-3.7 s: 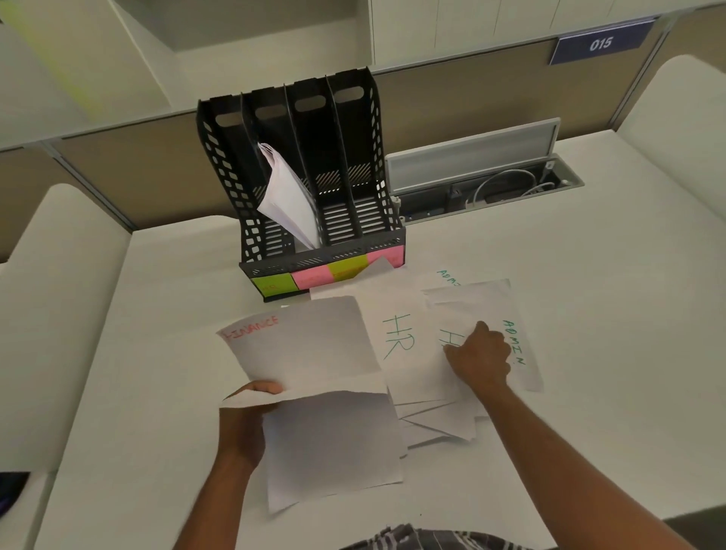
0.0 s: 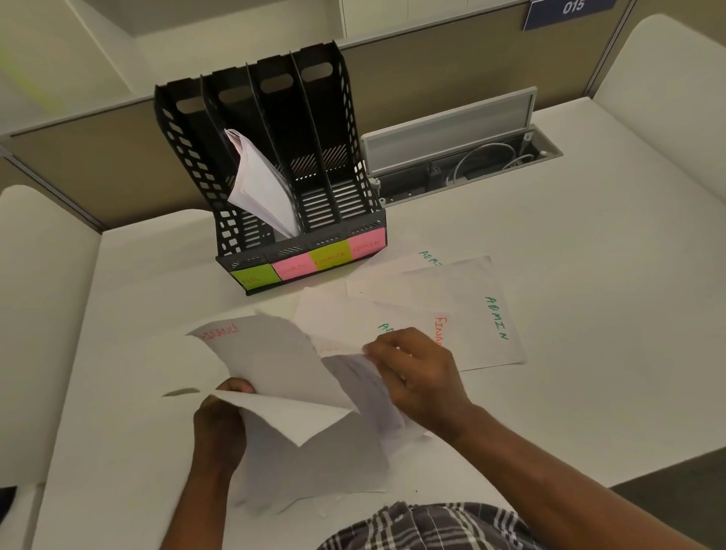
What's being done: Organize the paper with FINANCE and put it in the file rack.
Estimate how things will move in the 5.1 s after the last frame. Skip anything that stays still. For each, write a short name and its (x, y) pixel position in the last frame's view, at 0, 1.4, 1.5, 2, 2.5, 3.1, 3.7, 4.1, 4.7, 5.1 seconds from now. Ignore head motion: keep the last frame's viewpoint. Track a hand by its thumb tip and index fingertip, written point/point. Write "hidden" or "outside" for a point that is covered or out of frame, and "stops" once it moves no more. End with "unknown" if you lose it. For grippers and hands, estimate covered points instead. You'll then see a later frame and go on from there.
white papers marked FINANCE in red: (301, 408) (292, 400) (291, 399) (290, 387) (317, 379) (359, 375) (366, 378) (359, 379) (285, 211) (331, 333)
left hand: (242, 400)/(250, 394) (250, 390)/(252, 377) (250, 388)/(254, 376) (237, 380)/(241, 363) (275, 374)/(278, 368) (290, 348)/(307, 349) (297, 343)/(302, 338) (300, 353)/(265, 332) (251, 309)/(228, 286) (303, 360)/(280, 339)
right hand: (380, 346)/(373, 342) (439, 334)/(451, 341) (435, 335)/(442, 341) (425, 252)/(438, 258) (434, 146)/(447, 124) (308, 327)/(304, 314) (325, 294)/(336, 245) (382, 357)/(383, 346) (351, 283)/(359, 286) (355, 334)/(354, 307)

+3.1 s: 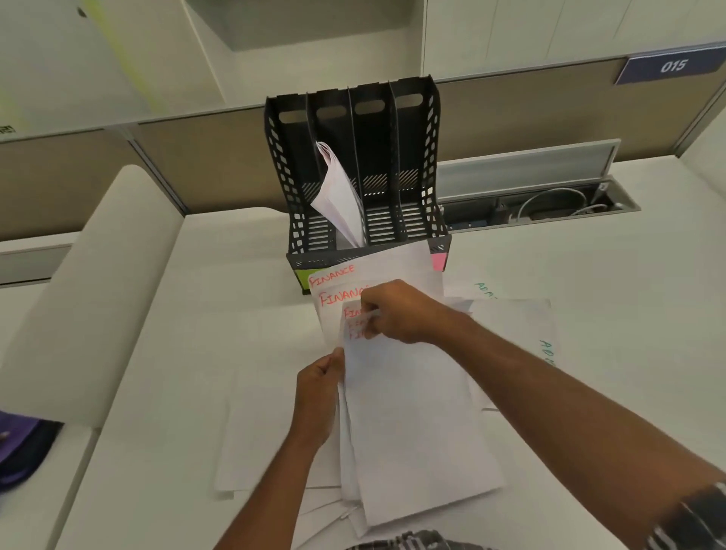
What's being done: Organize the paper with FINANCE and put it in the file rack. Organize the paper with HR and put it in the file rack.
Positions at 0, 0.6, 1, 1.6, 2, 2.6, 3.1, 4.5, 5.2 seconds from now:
white papers marked FINANCE in red: (403, 391) (409, 397) (401, 396) (377, 222) (386, 344) (382, 328) (399, 163) (376, 194) (376, 194)
white papers marked HR in green: (267, 437) (267, 437) (267, 437) (267, 437) (267, 437) (267, 437) (267, 437) (334, 420) (370, 423)
left hand: (342, 351)/(357, 356) (349, 348)/(355, 343) (350, 358)/(319, 332) (337, 304)/(321, 280) (358, 365)/(337, 340) (350, 333)/(339, 313) (401, 131)/(381, 120) (359, 399)/(331, 359) (346, 360)/(333, 367)
right hand: (364, 334)/(362, 321) (386, 305)/(404, 262) (430, 378)/(429, 368) (429, 299)/(433, 303) (415, 349)/(418, 323) (423, 338)/(424, 331) (411, 211)/(413, 194) (425, 409)/(429, 383) (446, 321)/(440, 314)

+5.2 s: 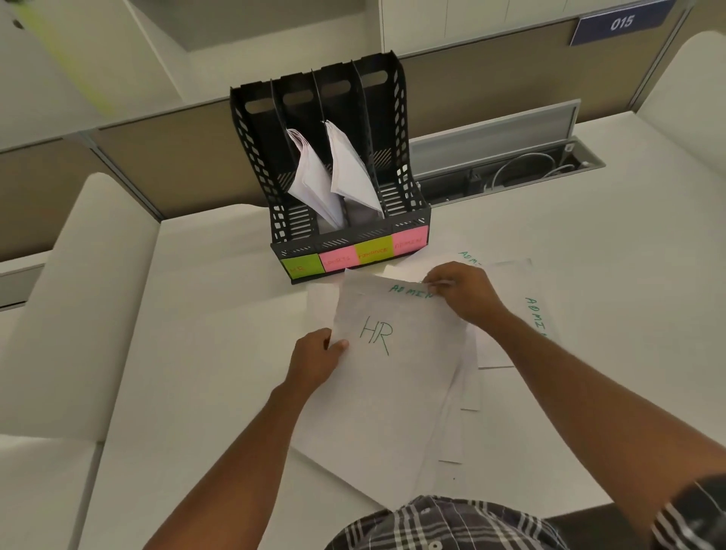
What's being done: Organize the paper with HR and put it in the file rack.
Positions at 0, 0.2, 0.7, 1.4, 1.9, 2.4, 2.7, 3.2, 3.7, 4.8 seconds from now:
white papers marked HR in green: (374, 391) (372, 391) (378, 402) (405, 398) (401, 381) (395, 384) (395, 391) (389, 403) (396, 379) (389, 404)
left hand: (344, 340)/(331, 348) (336, 342)/(332, 357) (315, 351)/(323, 356) (244, 372)/(250, 372) (254, 373)/(258, 360) (354, 349)/(332, 314) (354, 357)/(357, 344) (330, 350)/(328, 333) (304, 366)/(317, 346) (311, 344)/(303, 331)
right hand: (435, 289)/(429, 283) (445, 301)/(452, 285) (443, 341)/(432, 334) (465, 337)/(462, 338) (452, 316)/(445, 310) (448, 362)/(436, 357) (441, 382)/(431, 375) (481, 341)/(463, 330) (470, 334)/(460, 332) (464, 338)/(469, 330)

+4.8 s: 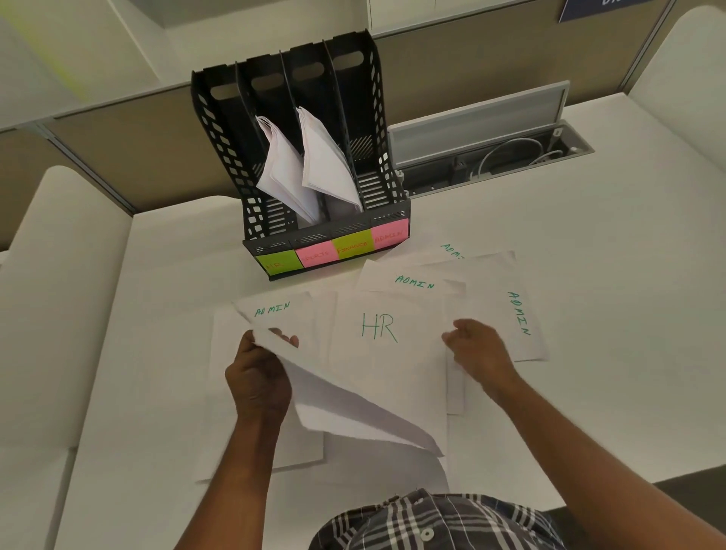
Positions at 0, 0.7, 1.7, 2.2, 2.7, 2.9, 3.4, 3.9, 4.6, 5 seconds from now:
white papers marked HR in green: (357, 414) (381, 397) (397, 394) (333, 405) (357, 411) (362, 399) (347, 393) (349, 398) (376, 307) (374, 280)
left hand: (281, 349)/(274, 335) (284, 349)/(279, 328) (309, 338)/(315, 319) unknown
right hand: (443, 336)/(450, 327) (452, 327)/(449, 327) (469, 297)/(467, 298) (366, 402)/(362, 393) (464, 355)/(481, 339) (465, 323)/(463, 324) (401, 366)/(390, 363) (448, 377)/(462, 370) (456, 238)/(446, 233) (422, 278)/(418, 261)

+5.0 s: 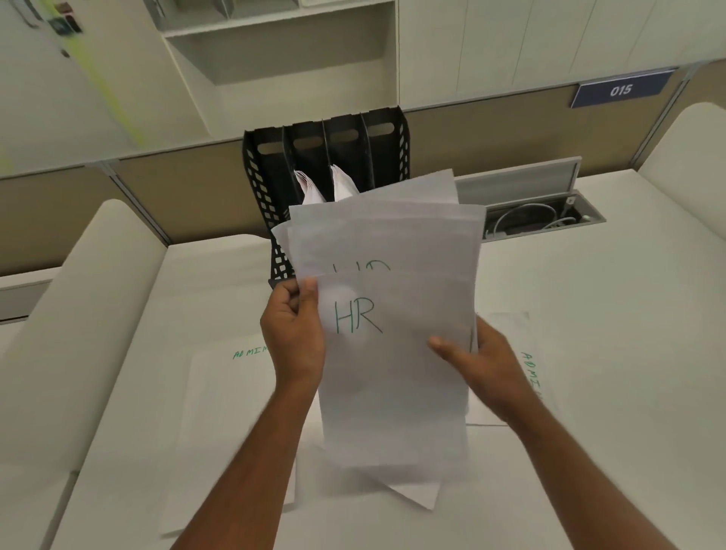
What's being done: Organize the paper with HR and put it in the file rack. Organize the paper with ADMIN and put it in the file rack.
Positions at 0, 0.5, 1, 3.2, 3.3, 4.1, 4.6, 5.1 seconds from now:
white papers marked HR in green: (391, 329) (376, 253) (380, 343) (274, 227) stops
white papers marked ADMIN in green: (505, 352) (505, 352) (505, 352) (505, 352) (505, 352) (348, 396) (404, 408) (445, 397)
left hand: (310, 277)/(313, 284) (325, 309)/(324, 296) (351, 364)/(327, 341) (270, 323)/(267, 311) (268, 365)/(254, 352) (303, 395)/(289, 376) (362, 412)/(347, 392) (374, 354)/(379, 340)
right hand: (438, 332)/(435, 315) (428, 292)/(427, 293) (402, 350)/(408, 337) (324, 320)/(318, 323) (325, 362)/(322, 354) (401, 393)/(398, 401) (446, 408)/(445, 402) (482, 413)/(479, 407)

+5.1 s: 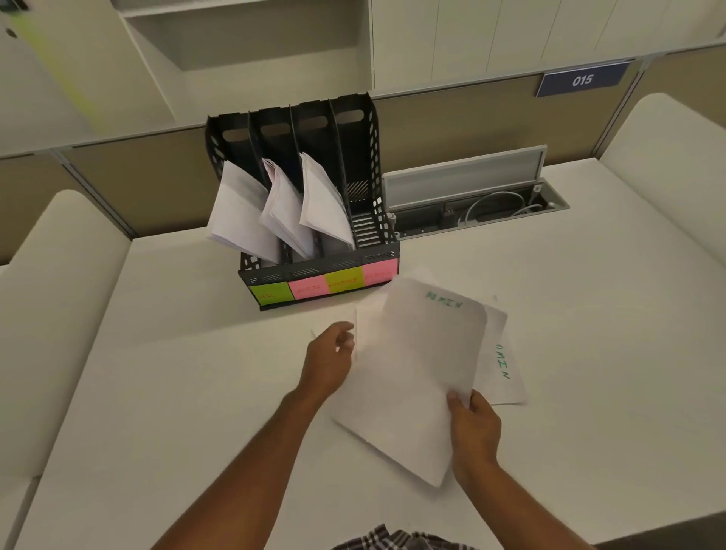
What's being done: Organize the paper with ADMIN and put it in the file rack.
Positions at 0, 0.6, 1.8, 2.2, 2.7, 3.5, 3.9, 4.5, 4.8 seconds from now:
white papers marked ADMIN in green: (414, 380) (432, 385) (414, 398) (409, 390) (411, 389) (382, 414) (378, 424) (374, 374) (360, 298)
left hand: (348, 342)/(353, 328) (379, 333)/(373, 311) (372, 448)/(377, 452) (330, 402)/(313, 385) (332, 392)/(317, 408) (324, 395)/(326, 385) (331, 405)/(331, 391) (333, 365)/(322, 344) (337, 344)/(303, 310)
right hand: (452, 394)/(450, 388) (478, 401)/(470, 400) (462, 395)/(465, 390) (465, 398)/(467, 378) (470, 397)/(475, 378) (425, 405)/(427, 417) (434, 432)/(420, 422) (398, 343)/(398, 335) (390, 326)/(395, 304)

